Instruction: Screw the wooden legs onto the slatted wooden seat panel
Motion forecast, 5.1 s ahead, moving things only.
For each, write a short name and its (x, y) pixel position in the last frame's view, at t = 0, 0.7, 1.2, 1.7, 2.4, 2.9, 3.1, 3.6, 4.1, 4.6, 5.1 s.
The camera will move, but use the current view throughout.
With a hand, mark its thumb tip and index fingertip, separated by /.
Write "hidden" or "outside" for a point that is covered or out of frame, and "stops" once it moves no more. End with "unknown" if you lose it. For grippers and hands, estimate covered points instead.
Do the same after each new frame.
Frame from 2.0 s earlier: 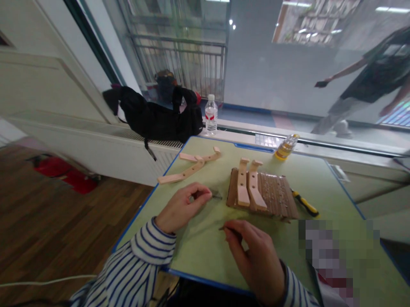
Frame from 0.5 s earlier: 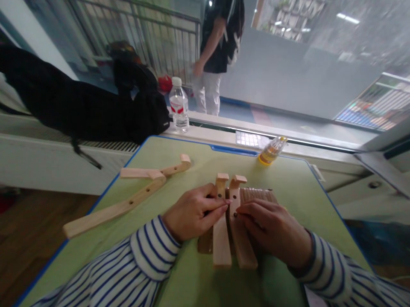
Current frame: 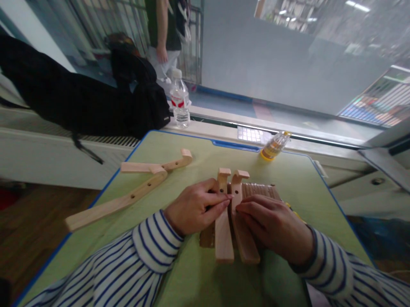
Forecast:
yellow and black screwdriver: (289, 207) (289, 207) (289, 207) (289, 207) (289, 207) (290, 210) (291, 212) (318, 203) (275, 183) (263, 184) (262, 183)
left hand: (227, 205)/(232, 202) (227, 206)/(232, 203) (227, 205)/(233, 201) (227, 204)/(234, 199) (226, 209)/(238, 201) stops
right hand: (245, 215)/(235, 215) (244, 217)/(234, 216) (246, 216)/(236, 213) (270, 217)/(260, 210) (311, 228)/(306, 218) (305, 233)/(300, 220) (303, 232)/(298, 222) (330, 217)/(330, 206) (286, 196)/(283, 181) (268, 194)/(266, 181) (266, 195)/(265, 181)

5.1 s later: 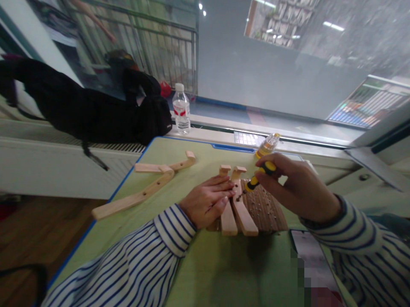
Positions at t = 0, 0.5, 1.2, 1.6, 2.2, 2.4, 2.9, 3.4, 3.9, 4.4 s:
yellow and black screwdriver: (258, 177) (257, 178) (256, 179) (253, 183) (252, 183) (252, 184) (254, 185) (250, 186) (255, 186) (256, 187)
right hand: (259, 178)/(258, 169) (258, 177)/(256, 168) (257, 178)/(255, 171) (255, 183)/(251, 178) (258, 189)/(253, 182) (260, 189)/(253, 182) (258, 189)/(257, 185) (252, 192)/(243, 180) (261, 191)/(255, 183) (260, 190)/(255, 182)

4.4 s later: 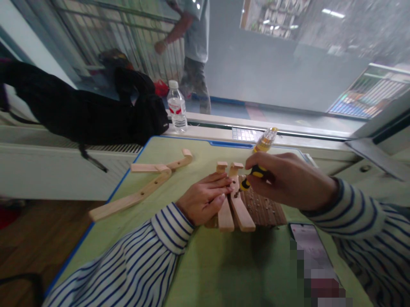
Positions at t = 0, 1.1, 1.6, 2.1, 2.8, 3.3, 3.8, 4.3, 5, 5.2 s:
yellow and black screwdriver: (250, 178) (248, 176) (249, 177) (246, 176) (247, 175) (246, 173) (247, 172) (248, 168) stops
right hand: (253, 180)/(248, 172) (251, 180)/(242, 165) (250, 179)/(247, 172) (247, 182)/(233, 166) (251, 180)/(235, 159) (250, 181)/(239, 159) (250, 178)/(240, 158) (248, 176)/(242, 149) (251, 178)/(246, 154) (250, 179)/(249, 155)

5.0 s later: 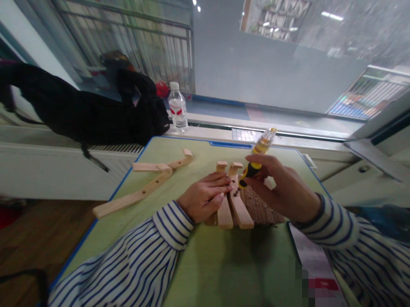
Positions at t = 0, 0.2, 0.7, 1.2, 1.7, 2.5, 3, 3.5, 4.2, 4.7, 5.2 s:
yellow and black screwdriver: (249, 174) (249, 174) (248, 173) (245, 174) (247, 175) (246, 175) (250, 176) (255, 177) (254, 173) (265, 176) (262, 173)
left hand: (224, 197)/(235, 190) (224, 197)/(235, 190) (223, 196)/(236, 189) (222, 195)/(234, 189) (223, 195)/(236, 189) (223, 195)/(235, 189) (225, 194)/(237, 186) (260, 191)/(250, 178) (258, 185)/(246, 182) (263, 189)/(262, 184) (258, 185)/(256, 183)
right hand: (251, 182)/(246, 160) (249, 183)/(248, 161) (245, 181)/(247, 158) (249, 182)/(241, 159) (247, 184)/(240, 162) (248, 184)/(240, 158) (249, 185)/(241, 160) (264, 183)/(249, 155) (271, 172)/(253, 158) (289, 184)/(271, 167) (283, 182)/(266, 164)

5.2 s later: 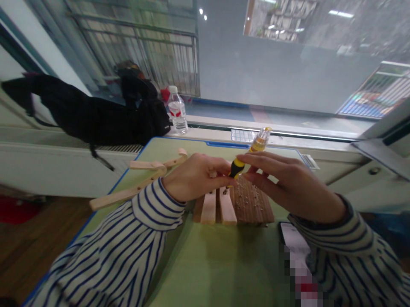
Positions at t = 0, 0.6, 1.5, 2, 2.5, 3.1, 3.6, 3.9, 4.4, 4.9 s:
yellow and black screwdriver: (236, 169) (233, 171) (230, 169) (227, 169) (230, 170) (229, 170) (231, 171) (233, 171) (229, 171) (233, 173)
left hand: (234, 181)/(234, 179) (232, 184)/(231, 178) (230, 180)/(230, 179) (230, 180)/(224, 178) (230, 180)/(231, 180) (229, 181)/(226, 180) (231, 180)/(233, 180) (232, 181)/(235, 180) (230, 183)/(228, 182) (230, 180)/(236, 178)
right hand: (251, 177)/(236, 160) (243, 171)/(232, 161) (235, 172)/(227, 160) (232, 173)/(224, 152) (234, 173)/(227, 160) (231, 174)/(226, 158) (235, 173)/(227, 160) (233, 173)/(231, 162) (235, 174)/(222, 157) (234, 172)/(227, 162)

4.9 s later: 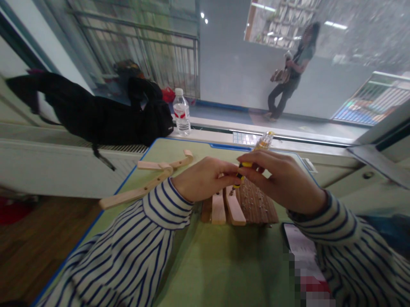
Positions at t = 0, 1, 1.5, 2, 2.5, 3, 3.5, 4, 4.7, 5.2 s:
left hand: (239, 180)/(243, 179) (238, 181)/(241, 179) (239, 179)/(243, 179) (238, 181)/(237, 180) (238, 180)/(243, 177) (237, 182)/(240, 179) (236, 184)/(233, 184) (236, 182)/(237, 183) (237, 182)/(237, 180) (235, 180)/(236, 180)
right hand: (244, 172)/(237, 164) (243, 173)/(232, 167) (242, 173)/(236, 165) (239, 172)/(232, 158) (241, 171)/(236, 163) (240, 171)/(237, 163) (239, 173)/(231, 169) (241, 172)/(237, 166) (238, 174)/(232, 167) (235, 174)/(232, 165)

